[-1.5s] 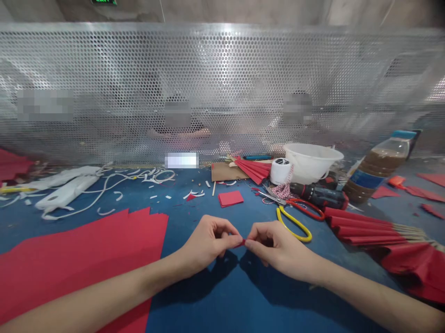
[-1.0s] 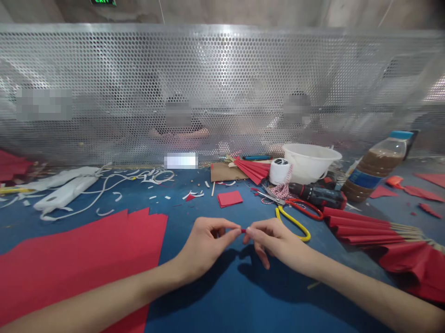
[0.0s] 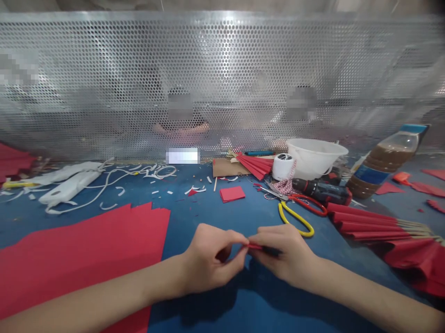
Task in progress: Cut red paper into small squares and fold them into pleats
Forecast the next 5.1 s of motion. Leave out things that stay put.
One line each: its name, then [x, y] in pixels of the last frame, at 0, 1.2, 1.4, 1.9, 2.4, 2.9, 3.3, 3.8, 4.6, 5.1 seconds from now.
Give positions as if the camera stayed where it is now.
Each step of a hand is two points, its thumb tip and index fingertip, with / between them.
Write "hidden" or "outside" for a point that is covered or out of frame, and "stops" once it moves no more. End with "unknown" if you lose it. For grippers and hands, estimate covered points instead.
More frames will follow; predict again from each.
small folded red paper piece: [253, 246] [244, 230] [242, 228] [245, 237] [251, 227] [255, 226] [249, 229] [251, 228] [257, 226] [255, 218]
small folded red paper piece: [192, 192] [192, 192] [192, 192] [192, 192] [206, 198] [225, 205] [237, 226] [233, 218] [233, 231] [236, 225]
left hand: [243, 250]/[249, 246] [243, 236]/[241, 236] [239, 233]/[238, 235] [243, 242]/[245, 246] [198, 187]/[196, 186] [221, 207]/[224, 208] [237, 228]/[233, 232] [233, 210]/[235, 215] [243, 236]/[252, 233] [240, 221]/[250, 211]
right hand: [251, 248]/[245, 253] [250, 244]/[243, 238] [252, 237]/[244, 226] [252, 244]/[240, 231] [251, 234]/[243, 229] [254, 234]/[244, 227] [246, 241]/[241, 232] [249, 234]/[243, 228] [258, 230]/[252, 226] [257, 216]/[252, 215]

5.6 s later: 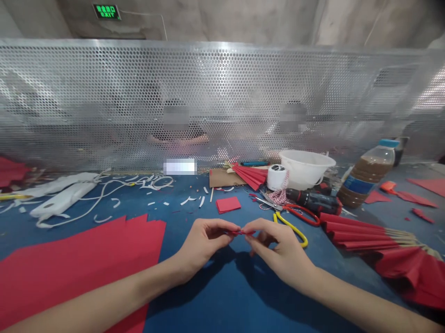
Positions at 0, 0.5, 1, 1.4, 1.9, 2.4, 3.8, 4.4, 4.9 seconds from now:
right hand: [248, 237]/[244, 236] [249, 240]/[244, 239] [249, 242]/[244, 242] [248, 241]/[245, 242] [249, 243]/[244, 243] [251, 242]/[244, 242] [244, 239]/[239, 244] [244, 241]/[254, 259] [243, 244]/[251, 260]

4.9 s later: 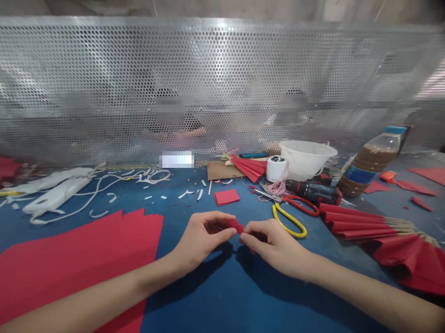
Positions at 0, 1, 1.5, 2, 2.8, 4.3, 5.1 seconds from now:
small folded red paper piece: [239, 228] [240, 231] [242, 235] [241, 228] [234, 234] [241, 241] [240, 239]
strip of joined red paper pleats: [421, 203] hidden hidden [303, 234] [243, 235] [249, 242] [247, 240]
left hand: [238, 231]/[237, 221] [239, 232]/[239, 226] [240, 237]/[241, 231] [240, 232]/[240, 224] [237, 237]/[241, 227] [240, 248]/[248, 241] [241, 248]/[247, 242]

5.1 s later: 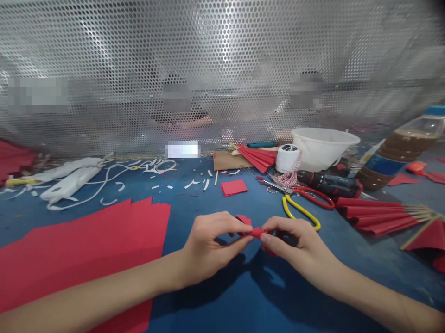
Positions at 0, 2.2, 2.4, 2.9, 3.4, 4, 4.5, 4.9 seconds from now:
small folded red paper piece: [249, 231] [253, 221] stops
strip of joined red paper pleats: [257, 233] hidden outside hidden hidden hidden hidden hidden
left hand: [249, 240]/[256, 234] [246, 220]/[249, 218] [246, 222]/[248, 219] [250, 228]/[254, 225] [247, 223]/[249, 216] [244, 224]/[247, 215] [246, 228]/[250, 217] [245, 224]/[247, 214]
right hand: [258, 236]/[258, 245] [305, 247]/[296, 219] [251, 228]/[245, 213] [251, 219]/[246, 220] [254, 218]/[247, 220] [256, 222]/[257, 237] [255, 231]/[260, 251] [252, 232]/[250, 234]

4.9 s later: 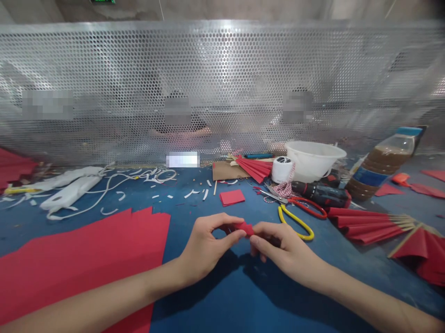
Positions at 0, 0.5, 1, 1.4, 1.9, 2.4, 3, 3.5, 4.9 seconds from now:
small folded red paper piece: [250, 230] [253, 233] [253, 234] [252, 233] [257, 221] [253, 225] [257, 225] [259, 227] [253, 227]
small folded red paper piece: [242, 227] [249, 236] [246, 236] [246, 236] [240, 229] [242, 237] [242, 229] [245, 233] [229, 243]
left hand: [243, 233]/[245, 223] [250, 240]/[249, 240] [251, 242]/[251, 234] [250, 242]/[251, 237] [245, 235]/[244, 227] [246, 238]/[249, 240] [245, 233]/[249, 223] [246, 238]/[254, 230] [237, 225]/[240, 222]
right hand: [250, 240]/[248, 243] [254, 236]/[249, 232] [253, 235]/[249, 239] [256, 230]/[252, 236] [259, 224]/[257, 221] [256, 224]/[252, 225] [255, 226]/[260, 227] [258, 233]/[254, 225] [255, 231]/[252, 222]

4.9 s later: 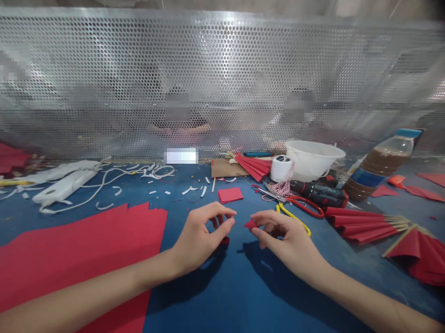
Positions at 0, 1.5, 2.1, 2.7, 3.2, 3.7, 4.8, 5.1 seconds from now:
small folded red paper piece: [250, 225] [251, 238] [250, 237] [249, 238] [250, 238] [248, 239] stops
small folded red paper piece: [226, 240] [242, 239] stops
left hand: [234, 223]/[238, 220] [239, 243]/[244, 242] stops
right hand: [252, 229]/[249, 220] [255, 244]/[250, 243] [255, 242]/[251, 243] [254, 243]/[250, 243] [254, 244]/[250, 243] [255, 246]/[251, 246] stops

